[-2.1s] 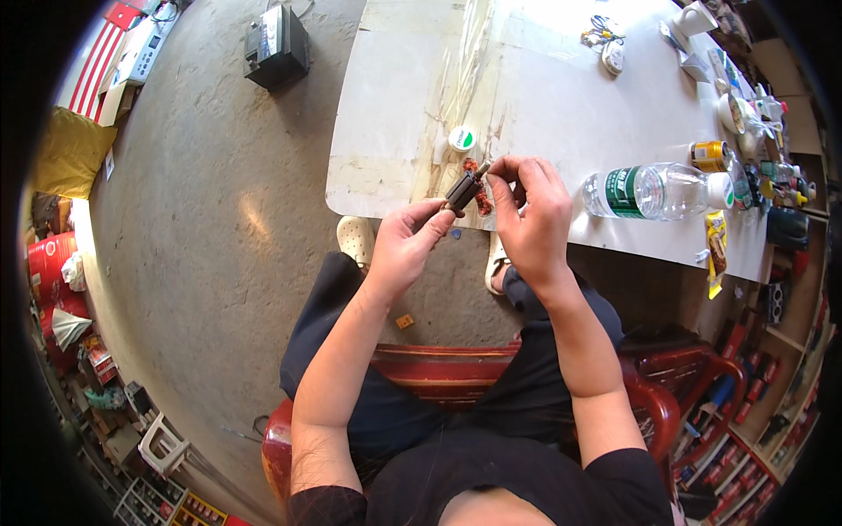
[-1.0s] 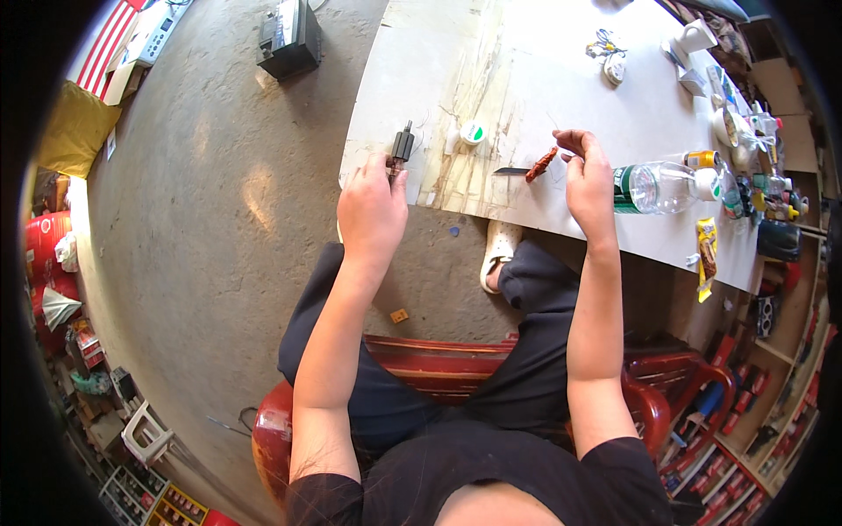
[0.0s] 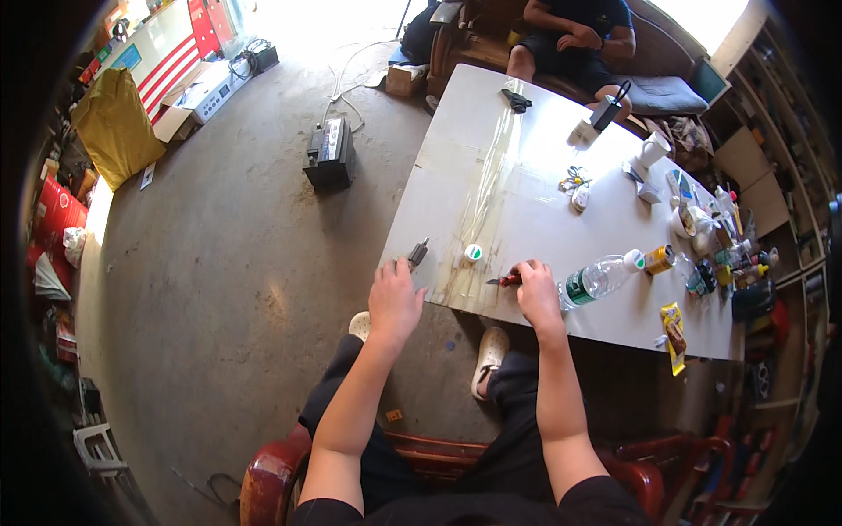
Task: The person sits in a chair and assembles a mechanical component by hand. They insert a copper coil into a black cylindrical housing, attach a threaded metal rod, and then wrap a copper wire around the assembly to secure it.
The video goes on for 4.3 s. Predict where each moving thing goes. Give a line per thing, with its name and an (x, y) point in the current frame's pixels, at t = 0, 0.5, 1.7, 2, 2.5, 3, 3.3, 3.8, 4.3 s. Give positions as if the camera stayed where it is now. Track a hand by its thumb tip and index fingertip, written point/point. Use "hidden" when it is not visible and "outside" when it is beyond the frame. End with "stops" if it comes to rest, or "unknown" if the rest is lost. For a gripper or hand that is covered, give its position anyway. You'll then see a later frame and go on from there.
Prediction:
copper wire bundle: (510, 279) (495, 262) (468, 317) (479, 275) (465, 275) (465, 309) (468, 292) (470, 268) (460, 265)
left hand: (422, 291)/(404, 263) (481, 290)/(474, 268) (459, 295)/(464, 304) (470, 301)/(475, 309) (468, 297)/(474, 310) (458, 301)/(462, 303) (460, 299)/(465, 290) (459, 281)/(461, 261) (451, 271)/(451, 262)
right hand: (519, 282)/(517, 275) (492, 269)/(502, 259) (483, 307)/(475, 309) (495, 271)/(487, 273) (481, 274)/(475, 275) (478, 297)/(475, 298) (477, 287)/(476, 284) (483, 273)/(480, 263) (474, 278)/(475, 262)

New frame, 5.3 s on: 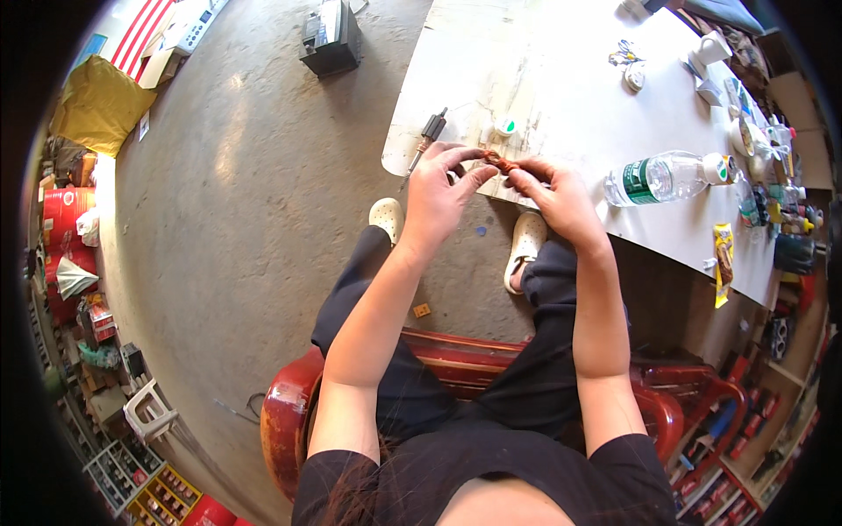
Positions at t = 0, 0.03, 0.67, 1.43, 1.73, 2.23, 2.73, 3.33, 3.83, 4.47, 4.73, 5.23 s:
black cylindrical motor rotor with metal shaft: (433, 128) (433, 128) (468, 137) (450, 312) (440, 328) (433, 363) (435, 378) (404, 347) (455, 289) (451, 295) (436, 311) (433, 322)
copper wire bundle: (500, 162) (505, 162) (523, 165) stops
left hand: (481, 166)/(476, 156) (479, 167)/(472, 157) (452, 163)/(451, 149) (435, 336)/(438, 313) (432, 348)/(423, 328) (421, 385)/(420, 355) (428, 393)/(416, 373) (396, 363)/(400, 338) (439, 301)/(445, 287) (436, 301)/(441, 293) (433, 305)/(439, 297) (423, 307)/(430, 301)
right hand: (514, 170)/(506, 169) (517, 171)/(513, 169) (514, 155)/(513, 126) (534, 272)/(515, 273) (476, 404)/(471, 402) (572, 340)/(582, 316) (474, 386)/(473, 381) (536, 337)/(534, 333) (541, 327)/(538, 322) (502, 310)/(504, 305) (508, 317)/(510, 311) (530, 339)/(528, 329)

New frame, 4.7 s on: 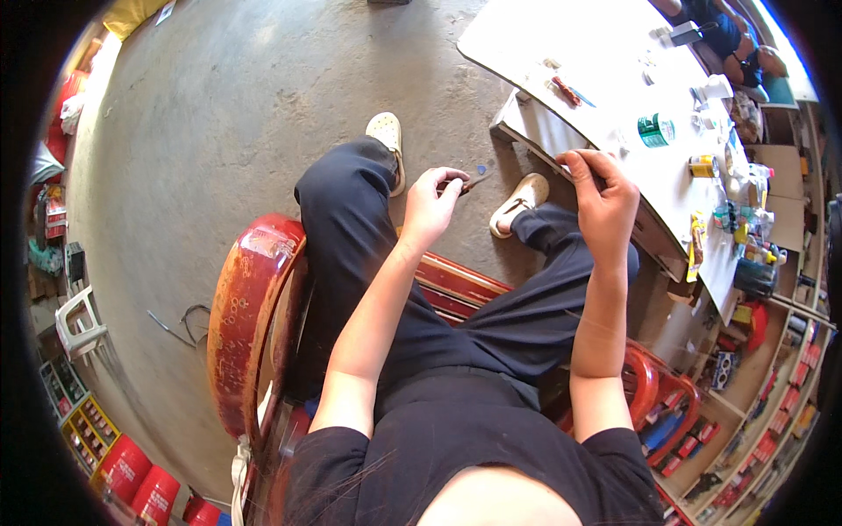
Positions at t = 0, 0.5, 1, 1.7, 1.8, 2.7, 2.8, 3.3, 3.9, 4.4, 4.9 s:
black cylindrical motor rotor with metal shaft: (462, 188) (457, 197) (483, 201) (507, 152) (505, 146) stops
copper wire bundle: (566, 91) (566, 91) (566, 91) (566, 91) (566, 91) (566, 91) (566, 91) (564, 98) (535, 103) (535, 98) (536, 125)
left hand: (459, 183)/(466, 178) (450, 181)/(457, 178) (492, 147)/(512, 164) (539, 98)/(550, 105) (537, 94)/(548, 103) (530, 139)/(535, 144) (529, 130)/(535, 135) (530, 123)/(536, 128) (526, 115)/(534, 122) (529, 116)/(535, 122) (530, 121)/(531, 129)
right hand: (571, 158)/(570, 157) (607, 152)/(600, 152) (522, 212)/(527, 206) (495, 224)/(495, 215) (494, 216)/(491, 204) (557, 120)/(558, 119) (573, 106)/(578, 101) (568, 108)/(574, 100) (540, 118)/(547, 102) (545, 115)/(547, 92) (553, 125)/(541, 117)

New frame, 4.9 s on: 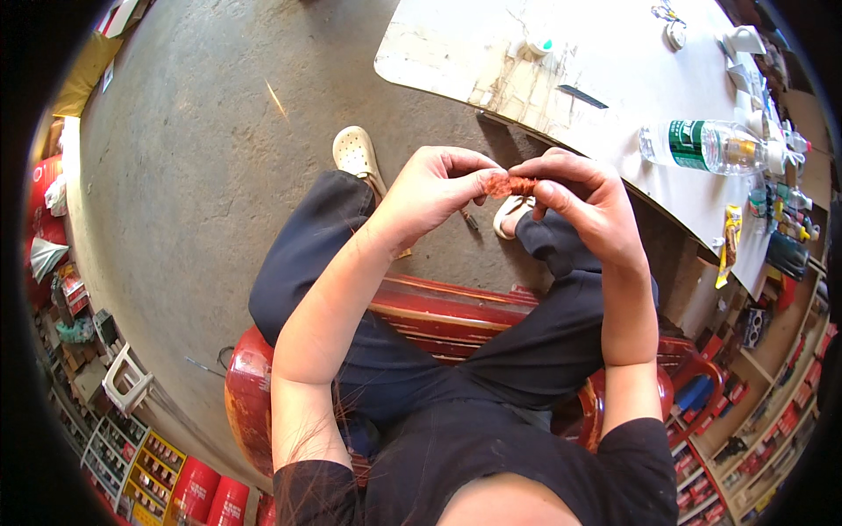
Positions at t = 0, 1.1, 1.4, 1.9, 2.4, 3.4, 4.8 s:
copper wire bundle: (510, 185) (516, 156) (514, 158) (512, 162) (512, 197) (523, 155) (519, 172)
left hand: (502, 175)/(507, 177) (506, 188)/(508, 184) (496, 180)/(497, 173) (503, 181)/(503, 174) (486, 177)/(485, 175) (501, 189)/(514, 171) (510, 200)/(511, 194)
right hand: (536, 188)/(517, 172) (507, 180)/(520, 146) (502, 177)/(517, 147) (504, 172)/(514, 151) (511, 204)/(517, 189) (528, 163)/(526, 156) (542, 166)/(530, 178)

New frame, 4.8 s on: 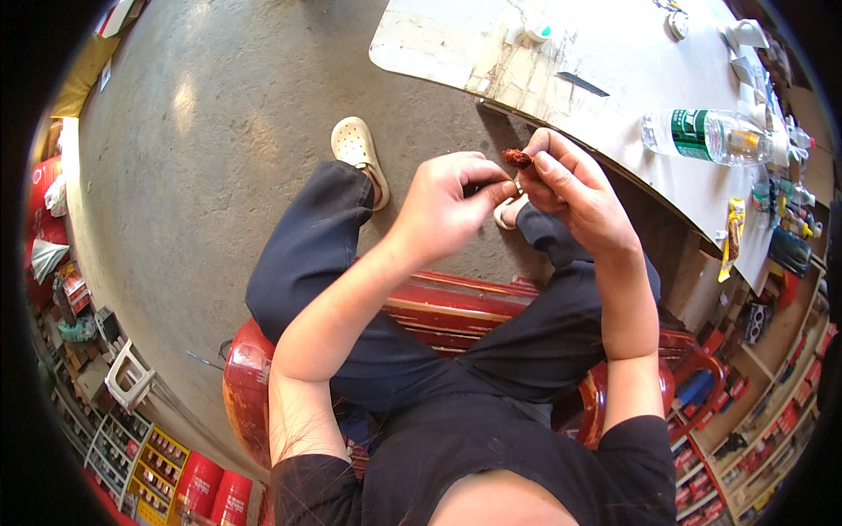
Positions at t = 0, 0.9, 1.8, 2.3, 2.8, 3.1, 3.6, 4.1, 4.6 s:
copper wire bundle: (518, 159) (503, 172) (517, 177) (515, 204) (521, 170) (509, 145) (521, 189) (514, 158) (518, 153)
left hand: (509, 189)/(510, 182) (488, 168)/(487, 157) (507, 186)/(502, 192) (499, 189)/(503, 189) (492, 176)/(495, 166) (503, 189)/(507, 180) (503, 187)/(506, 180) (500, 185)/(506, 181) (497, 178)/(502, 178)
right hand: (541, 153)/(529, 165) (512, 164)/(527, 169) (524, 167)/(538, 174) (528, 213)/(523, 197) (512, 180)/(513, 176) (534, 154)/(534, 152) (527, 184)/(538, 188) (530, 168)/(539, 164) (527, 169)/(542, 162)

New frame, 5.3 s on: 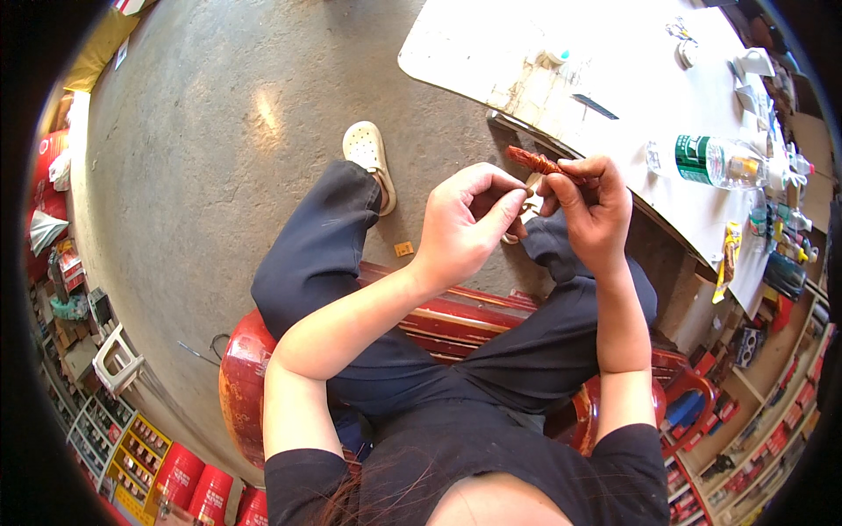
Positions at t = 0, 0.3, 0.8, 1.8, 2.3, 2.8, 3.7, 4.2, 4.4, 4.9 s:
copper wire bundle: (537, 162) (538, 204) (538, 194) (540, 195) (530, 196) (540, 193) (525, 160) (628, 240) (664, 240) (779, 455)
left hand: (521, 198)/(524, 197) (524, 192)/(527, 188) (520, 198)/(522, 192) (524, 202)/(525, 199) (518, 191)/(517, 194) (530, 206)/(534, 199) (524, 212)/(517, 186) (530, 196)/(536, 196) (520, 186)/(531, 191) (671, 331)/(682, 312)
right hand: (554, 181)/(559, 172) (566, 192)/(565, 193) (549, 189)/(555, 195) (549, 194)/(556, 201) (547, 191)/(554, 194) (568, 176)/(568, 185) (553, 158)/(552, 165) (666, 214)/(643, 209) (703, 222)/(680, 217) unknown

